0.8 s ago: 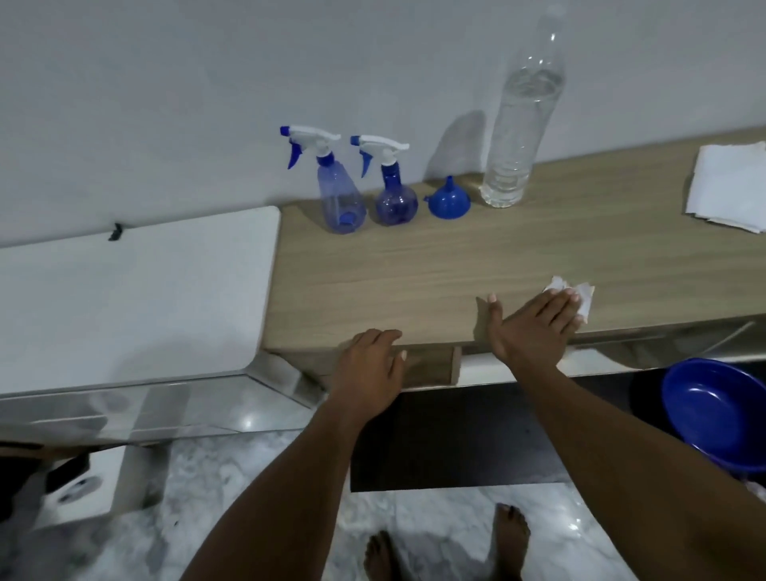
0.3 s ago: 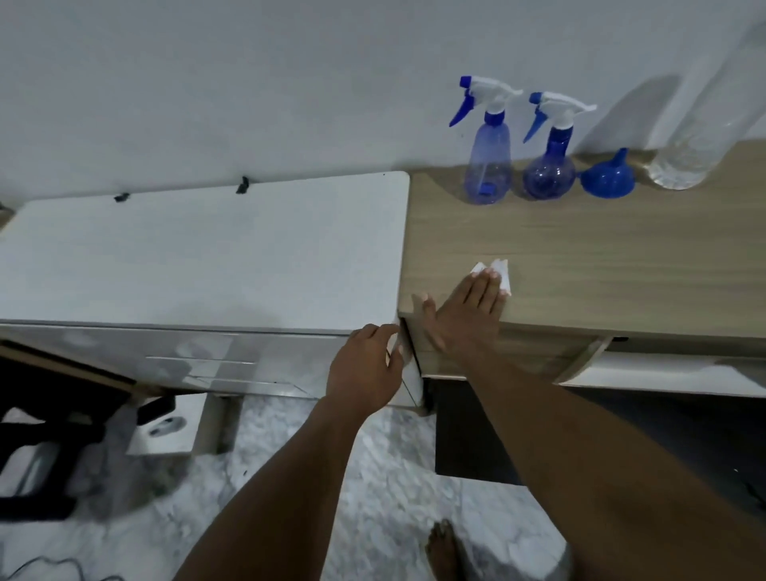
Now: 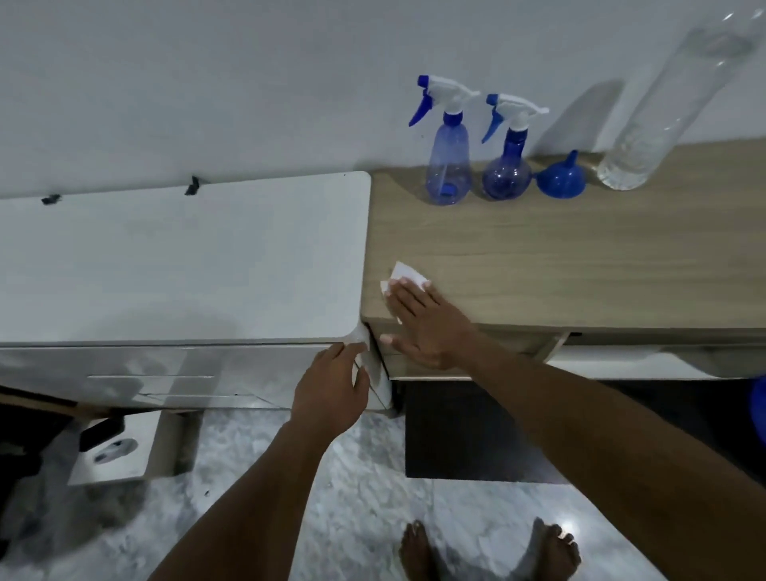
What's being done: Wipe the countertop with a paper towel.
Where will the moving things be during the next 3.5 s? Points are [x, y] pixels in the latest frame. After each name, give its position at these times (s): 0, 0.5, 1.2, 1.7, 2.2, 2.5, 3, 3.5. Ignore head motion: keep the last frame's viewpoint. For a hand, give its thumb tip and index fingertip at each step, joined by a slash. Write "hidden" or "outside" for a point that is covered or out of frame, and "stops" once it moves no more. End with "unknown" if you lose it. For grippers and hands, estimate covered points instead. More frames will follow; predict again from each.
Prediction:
used white paper towel: [405, 281] [572, 278] [663, 296] [607, 310] outside outside outside outside
left hand: [363, 366]/[364, 344] [523, 347]/[517, 330] [628, 333]/[621, 315] [515, 319]/[512, 304] outside outside outside outside
right hand: [387, 333]/[391, 288] [576, 331]/[564, 284] [674, 320]/[662, 293] [625, 287]/[597, 293] outside outside outside outside

